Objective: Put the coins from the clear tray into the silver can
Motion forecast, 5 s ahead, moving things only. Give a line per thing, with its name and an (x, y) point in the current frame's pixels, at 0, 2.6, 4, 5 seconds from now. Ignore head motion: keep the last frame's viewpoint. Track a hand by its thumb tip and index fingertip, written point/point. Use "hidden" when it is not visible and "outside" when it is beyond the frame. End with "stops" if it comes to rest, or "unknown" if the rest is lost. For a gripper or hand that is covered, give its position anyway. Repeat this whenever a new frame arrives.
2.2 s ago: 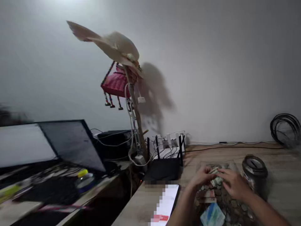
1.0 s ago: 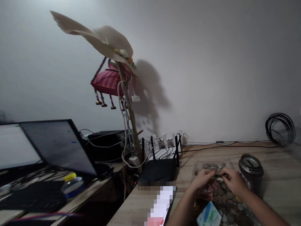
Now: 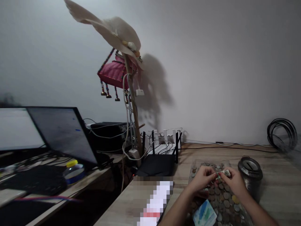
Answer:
reddish banknote: hidden (211, 173) (215, 170) (250, 160)
left hand: (219, 174)/(217, 180) (211, 179)/(214, 181) (212, 168)/(212, 175) (215, 170)/(215, 173)
right hand: (220, 173)/(222, 178) (214, 177)/(211, 174) (217, 173)/(213, 172) (251, 159)/(251, 161)

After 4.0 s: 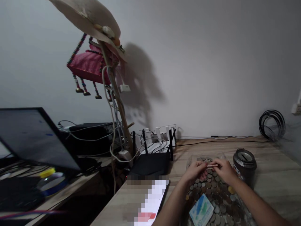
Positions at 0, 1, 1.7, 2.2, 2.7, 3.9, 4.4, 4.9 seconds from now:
reddish banknote: (211, 165) (245, 152) hidden hidden hidden hidden hidden hidden
blue banknote: (201, 210) (201, 210) (201, 210) (201, 210) hidden (212, 174) (205, 167) (208, 170)
left hand: (208, 163)/(208, 169) (211, 165)/(211, 168) (210, 166)/(211, 169) (208, 173)/(209, 175) unknown
right hand: (212, 167)/(209, 167) (245, 151)/(245, 152) (241, 151)/(242, 149) (241, 158)/(244, 161) (217, 168)/(215, 166) (212, 169)/(211, 166) (211, 170)/(205, 171) (213, 168)/(208, 167)

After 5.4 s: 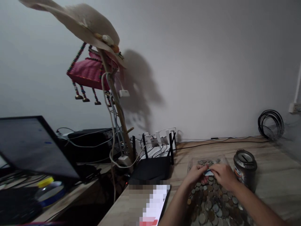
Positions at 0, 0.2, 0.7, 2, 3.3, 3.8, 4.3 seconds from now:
blue banknote: (209, 173) (212, 170) (214, 169) (246, 156) hidden hidden hidden
left hand: (209, 166)/(209, 174) (209, 167)/(207, 171) (211, 168)/(207, 169) (208, 167)/(207, 170) (205, 167)/(207, 170) (206, 171)/(208, 170) (211, 190)/(212, 185)
right hand: (213, 171)/(208, 172) (211, 172)/(207, 169) (213, 171)/(211, 171) (248, 155)/(246, 157) (250, 159)/(248, 155) (243, 159)/(244, 160) (215, 191)/(214, 177)

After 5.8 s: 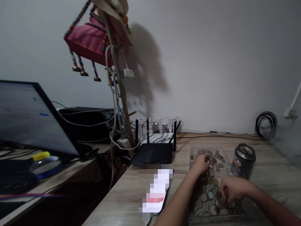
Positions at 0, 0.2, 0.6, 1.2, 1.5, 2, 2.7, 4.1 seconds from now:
silver can with slotted lid: (243, 162) (243, 162) (243, 162) (243, 162) (243, 165) (245, 164) (236, 152) (236, 152)
silver coin: hidden (213, 161) (220, 144) (242, 147) hidden hidden hidden hidden
left hand: (210, 161)/(210, 162) (205, 152)/(212, 160) (206, 158)/(209, 161) (211, 157)/(208, 162) (211, 156)/(208, 161) (211, 155)/(209, 160) (213, 156)/(209, 161) (200, 146)/(209, 151)
right hand: (230, 200)/(225, 199) (212, 165)/(212, 164) (223, 145)/(220, 145) (246, 147)/(243, 149) (236, 150)/(238, 141) (244, 142)/(244, 136) (242, 153)/(252, 140) (220, 143)/(217, 144)

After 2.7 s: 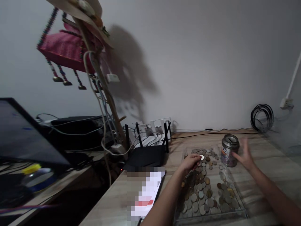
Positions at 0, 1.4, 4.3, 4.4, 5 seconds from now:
handful of coins: hidden hidden hidden (211, 199) (205, 194)
left hand: (203, 156)/(200, 162) (190, 147)/(200, 152) (210, 217)/(216, 211) (207, 216)/(211, 217) (209, 195)/(209, 190)
right hand: (233, 151)/(242, 137) (209, 143)/(207, 144) unknown

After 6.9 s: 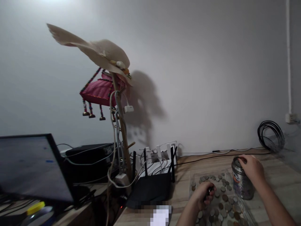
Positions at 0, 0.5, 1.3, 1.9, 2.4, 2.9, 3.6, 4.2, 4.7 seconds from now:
right hand: (240, 159)/(239, 159) (219, 180)/(216, 182) (247, 165)/(243, 163) (240, 163)/(241, 161) (224, 166)/(223, 168) (212, 185)/(212, 186) (214, 185)/(209, 186) (242, 159)/(241, 159) (220, 174)/(220, 176)

